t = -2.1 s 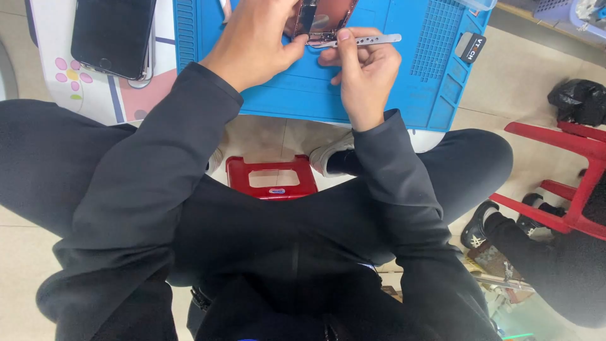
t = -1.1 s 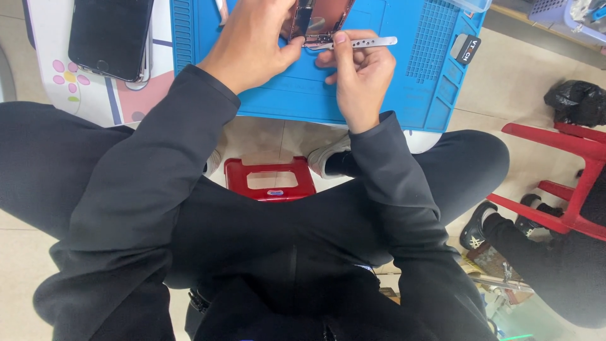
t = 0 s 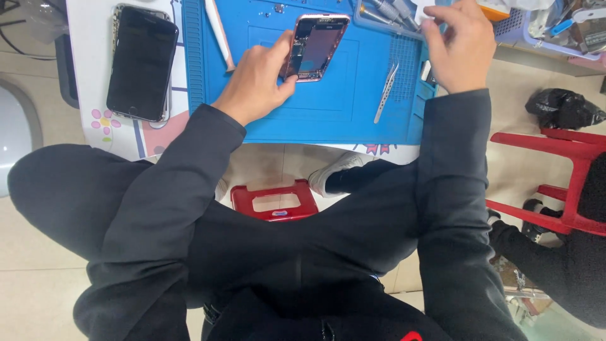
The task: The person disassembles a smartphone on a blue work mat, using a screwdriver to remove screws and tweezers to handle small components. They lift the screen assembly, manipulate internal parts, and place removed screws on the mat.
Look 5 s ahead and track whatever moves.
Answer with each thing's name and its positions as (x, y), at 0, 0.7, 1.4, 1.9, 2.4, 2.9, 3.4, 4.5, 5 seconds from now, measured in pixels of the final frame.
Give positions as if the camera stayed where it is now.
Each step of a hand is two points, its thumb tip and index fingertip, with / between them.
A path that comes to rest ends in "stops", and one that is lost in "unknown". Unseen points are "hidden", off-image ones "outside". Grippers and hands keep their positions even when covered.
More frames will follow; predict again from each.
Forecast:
opened rose-gold phone chassis: (315, 47) (317, 48) (320, 44) (312, 49) (310, 52) (309, 52) (307, 52) (297, 59) (297, 60)
silver precision screwdriver: hidden (448, 3) (325, 72) (325, 61) (323, 62) (323, 60) (321, 58) (306, 65) (306, 61)
left hand: (297, 77)/(298, 32) (299, 76)/(305, 31) (298, 76)/(297, 50) (299, 74)/(307, 33) (301, 76)/(303, 41) (301, 76)/(304, 41) (301, 76)/(305, 38) (295, 75)/(296, 62) (293, 74)/(297, 62)
right hand: (428, 18)/(426, 12) (451, 2)/(448, 2) (327, 64)/(329, 69) (322, 60)/(324, 62) (320, 59)/(322, 61) (319, 57)/(322, 61) (318, 54)/(321, 59) (312, 62)/(305, 45) (316, 58)/(304, 52)

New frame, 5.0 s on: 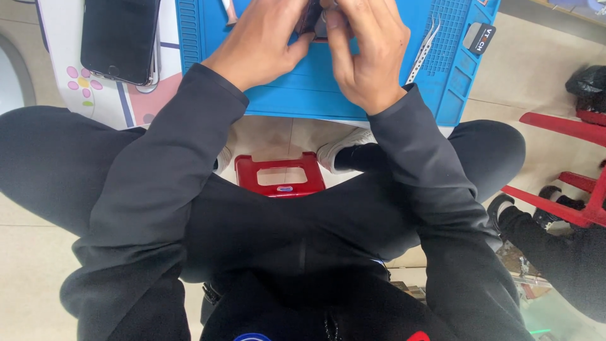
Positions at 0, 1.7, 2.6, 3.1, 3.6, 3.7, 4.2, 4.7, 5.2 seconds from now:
silver precision screwdriver: (327, 15) (329, 8) (328, 10) (327, 12) (322, 9) (329, 8) (338, 27) (347, 21) (347, 21)
left hand: (309, 32)/(315, 15) (309, 31)/(312, 19) (313, 33)/(318, 9) (312, 33)/(322, 8) (310, 31)/(320, 9) (309, 31)/(315, 16) (309, 31)/(322, 6) (314, 32)/(320, 4) (313, 33)/(311, 16)
right hand: (340, 11)/(325, 3) (336, 8)/outside (336, 11)/(326, 1) (327, 10)/(325, 3) (327, 11)/(327, 2) (332, 12)/outside (325, 24)/outside (332, 22)/(343, 11) (330, 22)/(338, 13)

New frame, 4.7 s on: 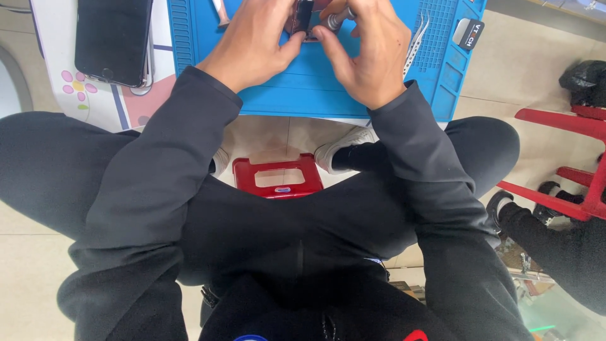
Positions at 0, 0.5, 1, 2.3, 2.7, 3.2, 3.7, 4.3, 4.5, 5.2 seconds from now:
opened rose-gold phone chassis: (312, 11) (312, 13) (309, 14) (309, 14) (309, 12) (309, 13) (327, 7) (304, 111) (363, 181) (503, 302)
silver precision screwdriver: (336, 18) (336, 19) (323, 19) (319, 9) (320, 9) (323, 9) (356, 42) (442, 199) (466, 264) outside
left hand: (306, 31)/(310, 3) (304, 32)/(302, 15) (304, 31)/(304, 14) (303, 32)/(304, 15) (302, 31)/(308, 13) (301, 34)/(308, 9) (300, 47)/outside (311, 149)/(304, 109) (354, 218)/(364, 174) (457, 314)/(466, 293)
right hand: (322, 20)/(331, 9) (320, 20)/(327, 11) (327, 17)/outside (324, 10)/(323, 9) (318, 13)/(320, 8) (318, 11)/(330, 14) (365, 25)/(380, 21) (439, 198)/(429, 189) (445, 268)/(451, 235) (507, 329)/(503, 328)

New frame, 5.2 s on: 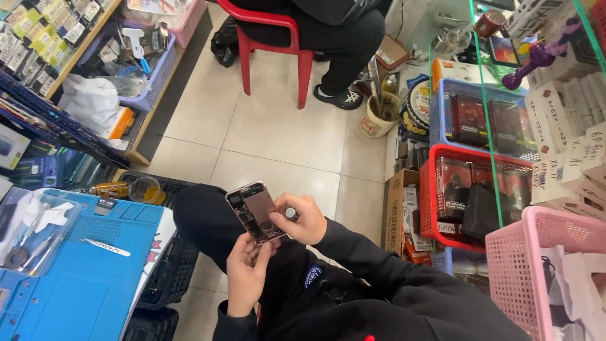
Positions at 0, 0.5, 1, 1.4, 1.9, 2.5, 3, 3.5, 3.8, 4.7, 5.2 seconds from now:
opened rose-gold phone chassis: (256, 212) (259, 216) (256, 220) (260, 220) (261, 222) (262, 220) (245, 221) (167, 240) (50, 283) (24, 299) outside
silver precision screwdriver: (289, 215) (285, 224) (283, 229) (286, 229) (286, 231) (286, 228) (270, 228) (197, 238) (91, 262) (21, 233) (20, 222)
left hand: (269, 243)/(263, 228) (268, 240)/(265, 230) (265, 241)/(257, 229) (263, 243)/(252, 228) (265, 244)/(261, 232) (262, 243)/(263, 232) (245, 246)/(236, 233) (179, 261)/(179, 245) (94, 302)/(94, 290) (48, 325)/(49, 315) (27, 339)/(29, 326)
right hand: (272, 213)/(275, 214) (273, 220)/(276, 218) (272, 223)/(274, 220) (271, 224)/(277, 223) (273, 226)/(276, 223) (273, 225)/(275, 222) (255, 226)/(257, 223) (181, 237)/(183, 233) (73, 277)/(78, 269) (10, 243)/(32, 247) (14, 220)/(14, 224)

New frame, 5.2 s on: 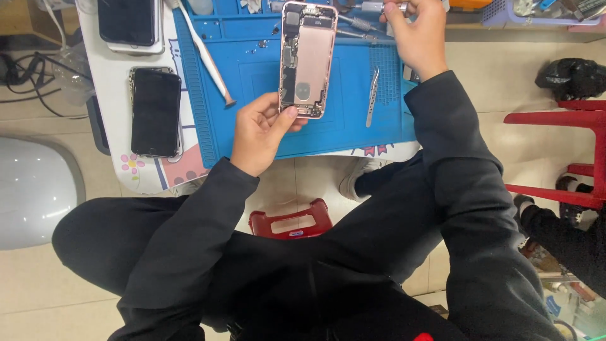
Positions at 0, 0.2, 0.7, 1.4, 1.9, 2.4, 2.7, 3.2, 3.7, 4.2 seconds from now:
opened rose-gold phone chassis: (307, 61) (305, 61) (315, 72) (323, 70) (320, 63) (313, 65) (314, 64) (305, 74) (308, 76) (302, 76)
curved metal tweezers: (372, 97) (372, 97) (372, 97) (372, 97) (372, 97) (372, 97) (372, 97) (372, 97) (375, 97) (349, 113)
silver precision screwdriver: (388, 8) (372, 14) hidden hidden hidden hidden hidden hidden hidden hidden
left hand: (294, 110)/(299, 95) (296, 112)/(300, 95) (304, 118)/(309, 101) (312, 113)/(315, 102) (311, 109)/(312, 104) (306, 106)/(309, 92) (289, 90)/(292, 75) (290, 100)/(289, 88) stops
right hand: (390, 1)/(385, 2) (386, 16)/(382, 10) (360, 65)/(352, 55) (309, 107)/(307, 107) (313, 101)/(314, 106) (320, 88)/(321, 78) (316, 87)/(318, 85) (309, 91)/(313, 87) (371, 94)/(382, 93) (346, 112)/(344, 102)

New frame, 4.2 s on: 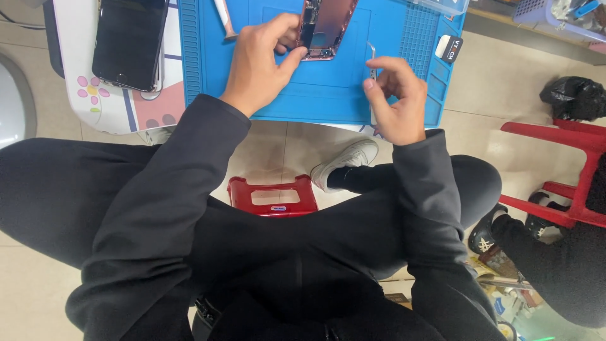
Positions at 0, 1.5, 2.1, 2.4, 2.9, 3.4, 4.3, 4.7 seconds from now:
curved metal tweezers: (373, 81) (346, 53) (351, 57) stops
right hand: (368, 79)/(368, 67) (335, 52)/(331, 57) (342, 52)/(337, 57) (339, 53)/(336, 54) (339, 52)/(334, 55) stops

